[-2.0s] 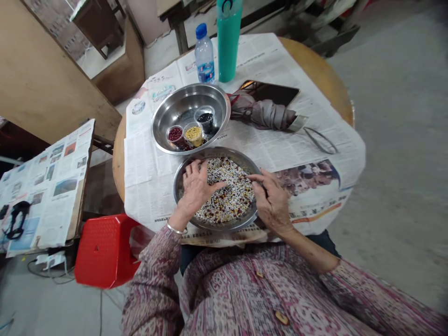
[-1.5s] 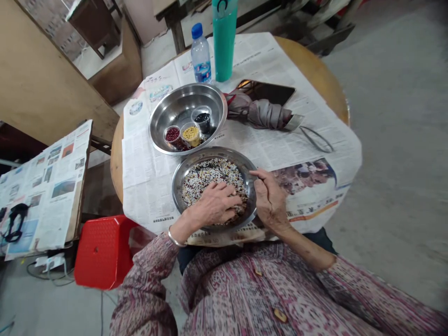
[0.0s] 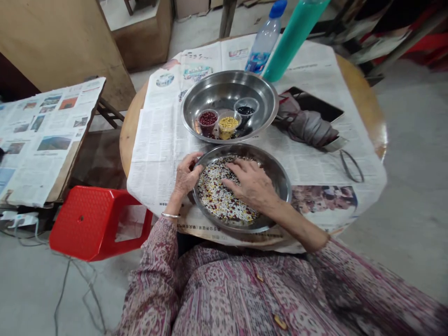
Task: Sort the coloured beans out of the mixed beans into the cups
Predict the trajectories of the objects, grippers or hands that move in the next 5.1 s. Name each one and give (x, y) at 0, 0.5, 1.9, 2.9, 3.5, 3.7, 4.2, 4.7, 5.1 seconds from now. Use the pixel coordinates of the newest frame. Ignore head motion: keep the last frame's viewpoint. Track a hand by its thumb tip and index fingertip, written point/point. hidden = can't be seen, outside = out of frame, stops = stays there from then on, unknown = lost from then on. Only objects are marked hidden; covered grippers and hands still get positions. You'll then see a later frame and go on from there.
right hand: (223, 180)/(221, 168) (242, 175)/(232, 174) (219, 206)/(212, 209) (228, 189)/(216, 189) (204, 199)/(204, 194) (235, 199)/(231, 201) (240, 185)/(228, 181) (213, 204)/(208, 200) (237, 169)/(232, 162)

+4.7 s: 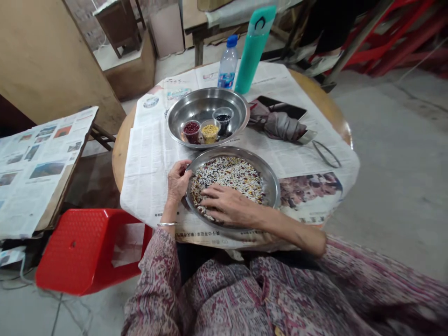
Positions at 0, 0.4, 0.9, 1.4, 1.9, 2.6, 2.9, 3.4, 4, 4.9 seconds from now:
right hand: (209, 208)/(203, 205) (226, 171)/(221, 166) (233, 192)/(226, 194) (211, 203)/(205, 196) (241, 202)/(242, 209) (215, 191)/(209, 192) (202, 199)/(195, 185) (209, 190)/(203, 175) (197, 136)/(193, 139) (202, 178)/(200, 183)

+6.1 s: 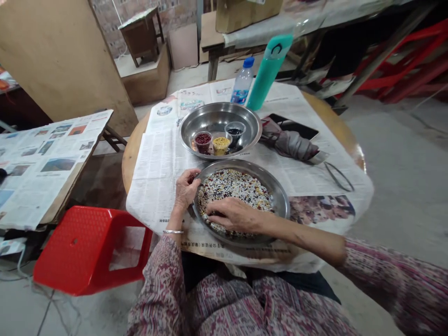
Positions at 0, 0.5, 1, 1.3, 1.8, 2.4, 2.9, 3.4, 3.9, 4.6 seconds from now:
yellow bean: hidden hidden hidden hidden (218, 180) (219, 137) (218, 138) (216, 138) hidden hidden
right hand: (210, 215)/(210, 218) (225, 203)/(219, 204) (240, 179)/(233, 179) (228, 188)/(217, 187) (227, 186)/(218, 186) (220, 139)/(218, 138) (217, 141)/(218, 139) (218, 139)/(217, 141) (217, 198)/(214, 202) (227, 214)/(225, 218)

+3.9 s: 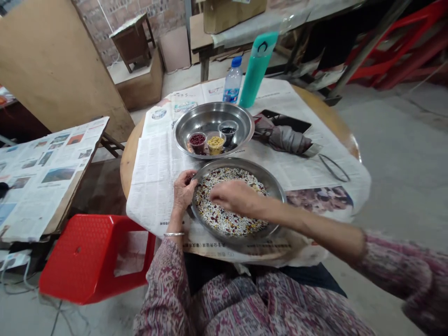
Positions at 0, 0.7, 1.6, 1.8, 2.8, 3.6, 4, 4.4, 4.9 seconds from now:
black bean: hidden hidden hidden hidden (234, 188) (232, 126) (229, 128) hidden hidden
left hand: (196, 181)/(197, 173) (196, 179)/(195, 172) (237, 203)/(243, 203) (256, 223)/(259, 222) (231, 190)/(238, 191) (232, 128)/(233, 133) (227, 125)/(227, 130) (241, 165)/(240, 170) (233, 196)/(239, 195)
right hand: (215, 198)/(213, 203) (226, 213)/(224, 217) (263, 198)/(250, 197) (267, 199)/(255, 201) (252, 201)/(241, 194) (250, 200)/(243, 201) (250, 201)/(243, 201) (251, 198)/(243, 191) (254, 202)/(246, 201)

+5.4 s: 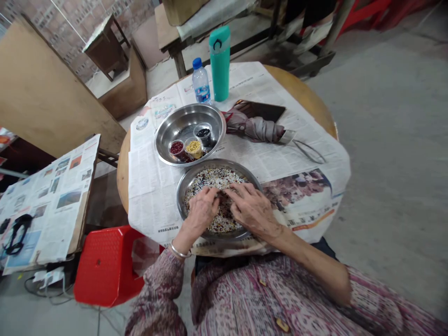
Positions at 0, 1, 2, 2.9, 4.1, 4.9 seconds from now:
left hand: (217, 199)/(219, 192) (207, 200)/(209, 191) (217, 185)/(216, 176) (211, 208)/(208, 200) (224, 203)/(232, 201) (215, 207)/(222, 208)
right hand: (235, 201)/(224, 191) (237, 201)/(224, 194) (239, 201)/(226, 196) (244, 200)/(232, 195) stops

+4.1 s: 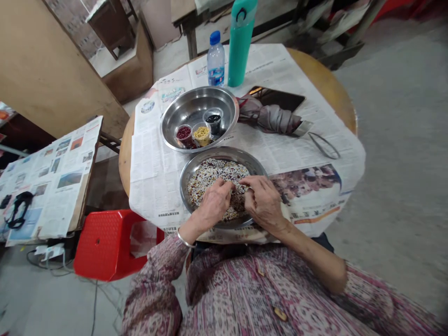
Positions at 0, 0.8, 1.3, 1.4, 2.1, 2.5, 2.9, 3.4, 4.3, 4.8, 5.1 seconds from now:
red bean: hidden hidden hidden hidden hidden hidden (222, 185) (185, 140) (184, 132) hidden hidden
left hand: (226, 192)/(235, 191) (217, 196)/(224, 197) (228, 199)/(235, 194) (224, 190)/(229, 183) (242, 196)/(244, 189) (214, 201)/(214, 198) (218, 194)/(225, 191) (184, 142)/(187, 142) (182, 130)/(187, 133) (209, 193)/(210, 198) (229, 199)/(230, 200)
right hand: (249, 190)/(236, 184) (248, 191)/(236, 186) (247, 191)/(236, 186) (248, 191)/(236, 186) (250, 188)/(240, 184) (246, 195)/(241, 197) stops

